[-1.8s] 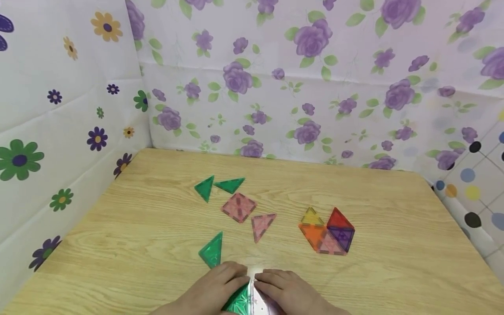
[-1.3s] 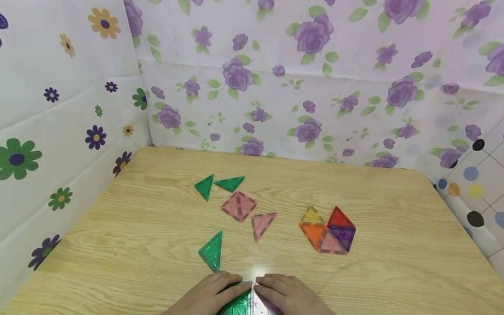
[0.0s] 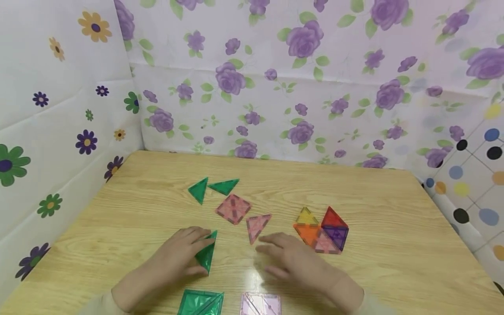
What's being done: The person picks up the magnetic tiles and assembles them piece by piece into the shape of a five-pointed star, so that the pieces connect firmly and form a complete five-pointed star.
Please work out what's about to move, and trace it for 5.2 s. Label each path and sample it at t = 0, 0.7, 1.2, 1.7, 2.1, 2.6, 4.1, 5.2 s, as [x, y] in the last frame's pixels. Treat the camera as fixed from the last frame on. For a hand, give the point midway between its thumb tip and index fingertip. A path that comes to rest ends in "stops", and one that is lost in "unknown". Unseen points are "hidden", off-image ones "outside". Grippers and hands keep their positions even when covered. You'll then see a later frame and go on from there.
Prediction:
green triangle magnetic tile: [207, 252] [222, 248] [237, 247] [243, 247] [246, 247] stops
pink triangle magnetic tile: [257, 226] [256, 229] [264, 235] [260, 233] [265, 246] stops
green triangle magnetic tile: [199, 189] [199, 189] [199, 189] [199, 189] [199, 189] [199, 189] [201, 192] [212, 188]
green triangle magnetic tile: [224, 186] [224, 186] [224, 186] [224, 186] [224, 186] [224, 186] [224, 186] [243, 180]
left hand: [211, 254] [227, 250] [241, 250] [246, 249] [250, 249] [252, 248] [206, 193] [215, 191]
right hand: [256, 256] [256, 231] [265, 238] [262, 236] [261, 238] [257, 242] [238, 188] [244, 183]

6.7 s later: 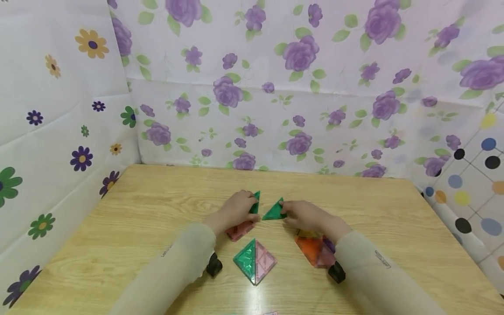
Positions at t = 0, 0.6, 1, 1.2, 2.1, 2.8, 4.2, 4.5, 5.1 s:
green square of two magnetic triangles: outside outside outside outside outside outside outside [208, 314] [204, 288]
light pink square of two magnetic triangles: [270, 313] [270, 313] [270, 313] [270, 313] [270, 313] [270, 313] outside outside outside
green triangle magnetic tile: [255, 203] [259, 215] [263, 218] [263, 217] [260, 216] [265, 214] stops
green triangle magnetic tile: [275, 212] [279, 217] [273, 220] [273, 221] [269, 222] [276, 221] stops
pink square of two magnetic triangles: [240, 230] [240, 230] [240, 230] [257, 227] [239, 225] hidden [223, 222] stops
left hand: [256, 208] [259, 219] [264, 220] [259, 218] [240, 218] [242, 234] outside [224, 305] [217, 278]
right hand: [278, 216] [281, 219] [272, 220] [268, 218] [264, 220] [262, 228] outside outside outside

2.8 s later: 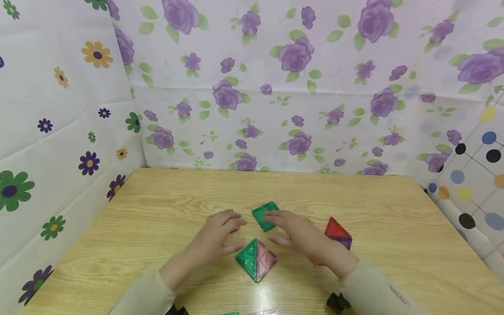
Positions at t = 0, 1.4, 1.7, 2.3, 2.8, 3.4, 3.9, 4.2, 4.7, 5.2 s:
green square of two magnetic triangles: [231, 313] outside [208, 308] [204, 283] [199, 280] stops
light pink square of two magnetic triangles: [261, 312] outside outside outside outside [231, 304] stops
multicoloured five-triangle magnetic tile assembly: [335, 236] [335, 236] [335, 236] [335, 236] [335, 236] [335, 236] [329, 243] [330, 243] [329, 249] [321, 264]
left hand: [243, 232] outside [225, 302] [218, 276] [245, 253] [289, 235] [309, 235] [312, 241] [308, 252] [299, 270]
right hand: [262, 227] outside outside [225, 314] outside [298, 249] [330, 234] [330, 238] [329, 248] [323, 265]

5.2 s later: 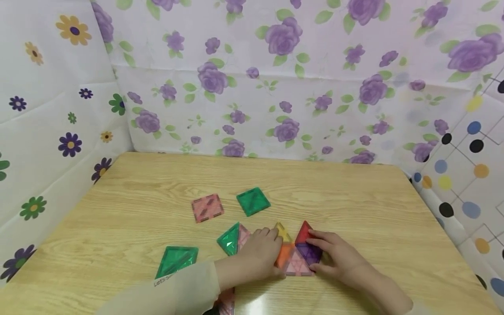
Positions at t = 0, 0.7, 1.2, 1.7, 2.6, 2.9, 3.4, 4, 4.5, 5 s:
multicoloured five-triangle magnetic tile assembly: [295, 249] [287, 269] [284, 276] [286, 274] [287, 273] [287, 274] [288, 277] [290, 273] stops
left hand: [279, 256] [269, 279] [270, 282] [264, 276] [270, 276] [270, 276] [267, 267] [266, 262] [266, 259] [272, 258]
right hand: [303, 250] [295, 267] [293, 273] [301, 273] [300, 268] [305, 260] [307, 257] [310, 255] stops

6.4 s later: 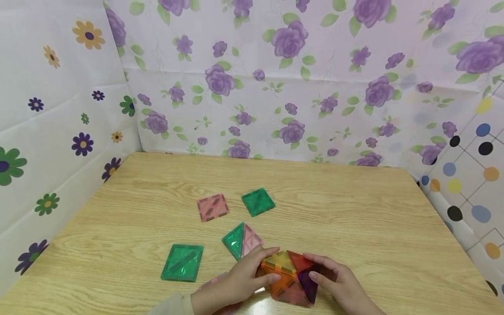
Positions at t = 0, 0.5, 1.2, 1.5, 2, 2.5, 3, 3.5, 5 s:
multicoloured five-triangle magnetic tile assembly: [293, 277] [292, 276] [292, 272] [292, 272] [292, 273] [293, 272] [293, 272] [293, 271] [291, 240]
left hand: [277, 256] [274, 260] [272, 256] [273, 259] [281, 270] [283, 269] [284, 264] [285, 265] [278, 241]
right hand: [302, 260] [302, 264] [302, 261] [301, 260] [301, 261] [300, 263] [298, 265] [298, 264] [294, 240]

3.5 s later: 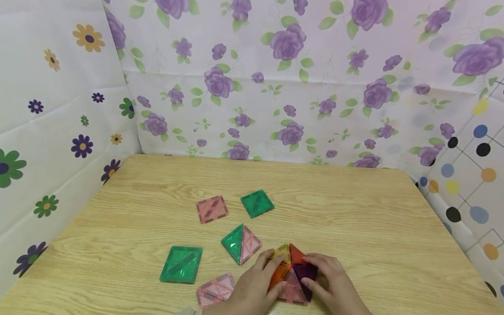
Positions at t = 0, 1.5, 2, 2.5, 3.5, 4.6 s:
light pink square of two magnetic triangles: [217, 292] [217, 292] [217, 292] [217, 292] [201, 293] [207, 296]
multicoloured five-triangle magnetic tile assembly: [292, 272] [290, 241] [288, 238] stops
left hand: [284, 267] [277, 242] [274, 237] [253, 233] [214, 300] [219, 297]
right hand: [297, 265] [293, 241] [290, 237] [294, 231] [224, 287] [227, 295]

